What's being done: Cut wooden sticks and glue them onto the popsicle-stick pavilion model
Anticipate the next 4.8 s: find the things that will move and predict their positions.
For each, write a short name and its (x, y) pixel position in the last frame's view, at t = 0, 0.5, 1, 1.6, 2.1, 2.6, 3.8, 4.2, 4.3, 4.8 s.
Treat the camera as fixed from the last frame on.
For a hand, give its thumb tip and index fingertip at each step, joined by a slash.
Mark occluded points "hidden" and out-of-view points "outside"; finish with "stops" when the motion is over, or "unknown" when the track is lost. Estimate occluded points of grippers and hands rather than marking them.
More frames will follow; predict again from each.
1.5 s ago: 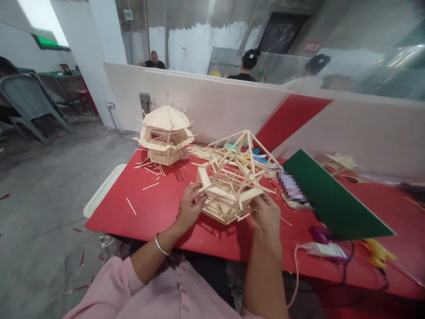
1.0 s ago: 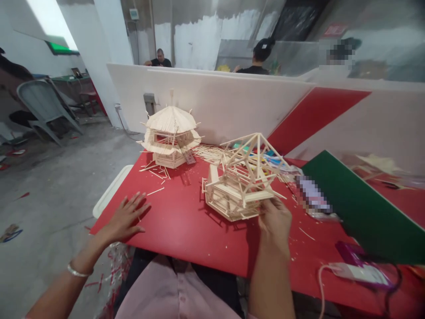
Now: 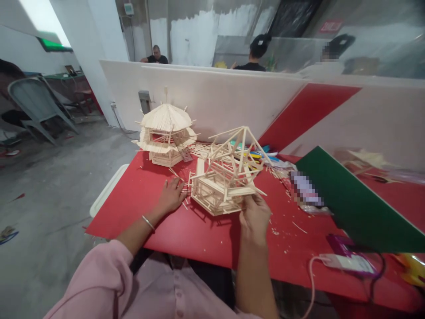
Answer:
unfinished stick pavilion with open roof frame: (227, 175) (240, 182) (246, 185) (252, 183) stops
small bunch of loose wooden sticks: (182, 189) (187, 191) (196, 198) (205, 196) (199, 183) (215, 147) hidden hidden hidden hidden
left hand: (185, 192)/(184, 184) (189, 190)/(183, 178) (192, 202)/(192, 189) (197, 202)/(199, 194) (191, 186)/(193, 185) (218, 153)/(220, 151) (200, 171)/(201, 172) (181, 205)/(185, 206) (181, 205)/(183, 208) (200, 194)/(198, 199)
right hand: (241, 189)/(246, 190) (255, 196)/(260, 198) (262, 200)/(267, 202) (276, 214)/(291, 204) (218, 222)/(210, 217) (205, 219)/(197, 213) (204, 204)/(204, 204) (204, 166)/(201, 162) (203, 168)/(202, 161) (208, 226)/(203, 222)

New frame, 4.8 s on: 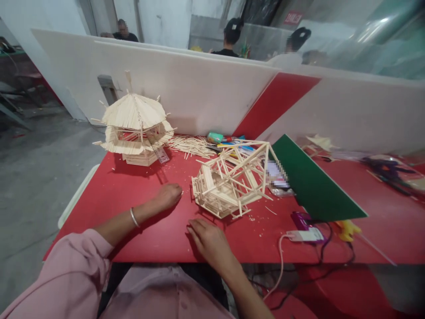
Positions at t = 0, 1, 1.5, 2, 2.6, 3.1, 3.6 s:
unfinished stick pavilion with open roof frame: (229, 183) (229, 183) (233, 182) (230, 175) (199, 171) (196, 177) (194, 182)
left hand: (182, 193)/(179, 198) (183, 186)/(180, 191) (201, 166)/(204, 174) (205, 178)/(206, 174) (155, 183)/(159, 187) (147, 177)/(159, 174) (163, 185)/(176, 190)
right hand: (191, 227)/(186, 222) (237, 210)/(236, 202) (231, 207)/(228, 200) (245, 189)/(241, 182) (218, 180)/(221, 181) unknown

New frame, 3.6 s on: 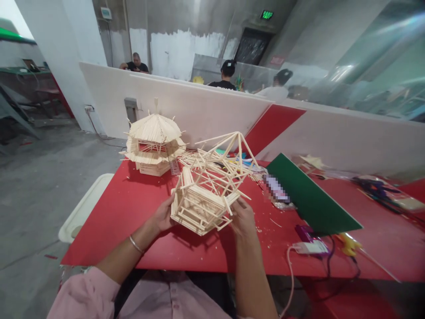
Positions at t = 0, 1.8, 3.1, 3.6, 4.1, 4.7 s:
unfinished stick pavilion with open roof frame: (209, 191) (227, 189) (216, 189) (213, 187) (217, 188) (213, 186)
left hand: (177, 193)/(190, 198) (186, 184)/(198, 190) (191, 206)/(196, 197) stops

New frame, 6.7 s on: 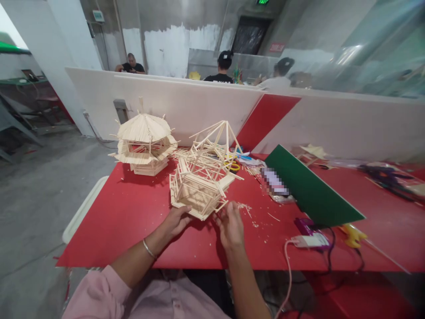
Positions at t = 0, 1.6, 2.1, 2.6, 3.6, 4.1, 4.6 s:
unfinished stick pavilion with open roof frame: (203, 177) (203, 179) (207, 187) (211, 190) (212, 196) (207, 186) (202, 179)
left hand: (193, 207)/(193, 196) (181, 199)/(182, 196) (183, 204)/(183, 201) unknown
right hand: (229, 202)/(230, 198) (225, 206)/(226, 198) (257, 189)/(258, 183) (257, 175)/(251, 170) (242, 156)/(235, 155) (246, 193)/(252, 176) (230, 200)/(227, 189)

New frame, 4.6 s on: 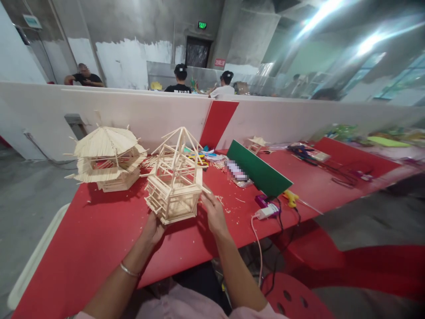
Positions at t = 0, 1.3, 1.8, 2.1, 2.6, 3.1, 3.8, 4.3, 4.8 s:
unfinished stick pavilion with open roof frame: (175, 182) (176, 180) (182, 183) (193, 186) (193, 191) (193, 190) (195, 184) (198, 179) (197, 175)
right hand: (201, 195)/(198, 186) (212, 190)/(199, 190) (204, 191)/(197, 195) (214, 187)/(212, 192) (211, 190)/(207, 193) (213, 190)/(208, 192) (213, 184)/(211, 180) (218, 202)/(212, 200) unknown

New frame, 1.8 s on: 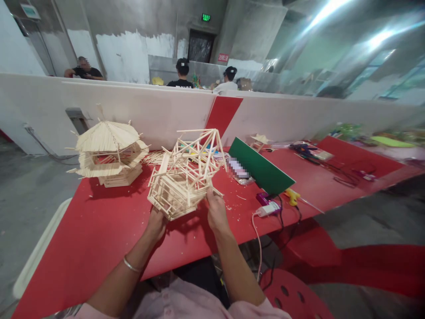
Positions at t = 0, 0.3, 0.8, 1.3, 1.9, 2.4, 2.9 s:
unfinished stick pavilion with open roof frame: (184, 179) (195, 182) (194, 187) (195, 186) (197, 180) (200, 175) (199, 171)
left hand: (171, 202)/(167, 195) (183, 213)/(184, 217) (168, 197)/(163, 191) (176, 194)/(170, 183) (184, 193)/(181, 188) (181, 187)/(178, 185) (182, 188)/(178, 186)
right hand: (206, 187)/(199, 191) (216, 184)/(214, 189) (213, 187)/(209, 190) (215, 187)/(210, 189) (216, 181)/(213, 176) (219, 199)/(214, 197) unknown

